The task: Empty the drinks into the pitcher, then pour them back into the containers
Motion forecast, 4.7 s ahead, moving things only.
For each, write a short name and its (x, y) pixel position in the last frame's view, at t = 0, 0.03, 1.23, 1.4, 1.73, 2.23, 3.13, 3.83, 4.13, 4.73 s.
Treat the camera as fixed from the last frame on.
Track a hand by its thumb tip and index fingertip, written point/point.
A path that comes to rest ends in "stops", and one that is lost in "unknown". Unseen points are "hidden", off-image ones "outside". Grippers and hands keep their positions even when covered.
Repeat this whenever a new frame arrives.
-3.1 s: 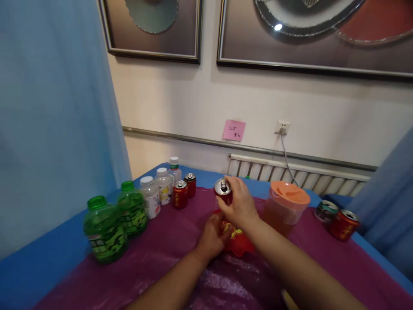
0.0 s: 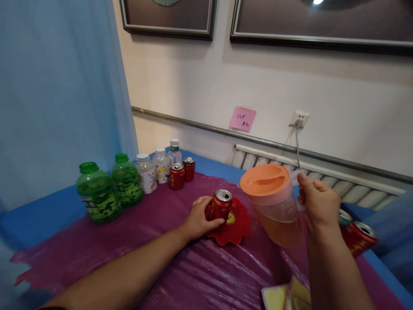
clear pitcher with orange lid: (273, 205) (273, 206) (274, 213) stops
left hand: (224, 221)/(219, 199) (224, 222)/(219, 199) (226, 229)/(222, 204) stops
right hand: (298, 174)/(300, 191) (298, 174)/(300, 191) (282, 181)/(295, 199) stops

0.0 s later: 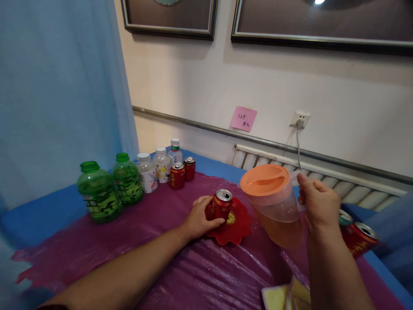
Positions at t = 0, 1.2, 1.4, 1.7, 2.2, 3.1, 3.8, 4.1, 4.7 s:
clear pitcher with orange lid: (273, 206) (274, 213) stops
left hand: (224, 221)/(219, 199) (227, 229)/(222, 204) stops
right hand: (299, 174)/(301, 192) (282, 181)/(296, 199) stops

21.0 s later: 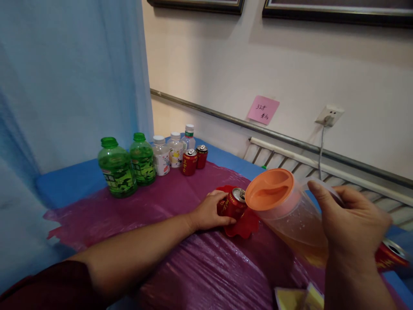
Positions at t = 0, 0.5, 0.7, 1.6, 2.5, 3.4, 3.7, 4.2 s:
clear pitcher with orange lid: (288, 214) (287, 214) (288, 214) (284, 204) (295, 207) (308, 201) stops
left hand: (236, 225)/(233, 203) (236, 225)/(233, 203) (236, 225)/(233, 202) (233, 222)/(233, 196) (230, 217)/(229, 191) (236, 215)/(236, 193) (236, 216)/(235, 189) (236, 223)/(238, 197)
right hand: (312, 181)/(320, 197) (310, 182)/(320, 197) (310, 181)/(320, 197) (323, 182)/(319, 199) (341, 196)/(332, 200) (300, 217)/(299, 214) (272, 223)/(270, 221) (251, 227)/(260, 205)

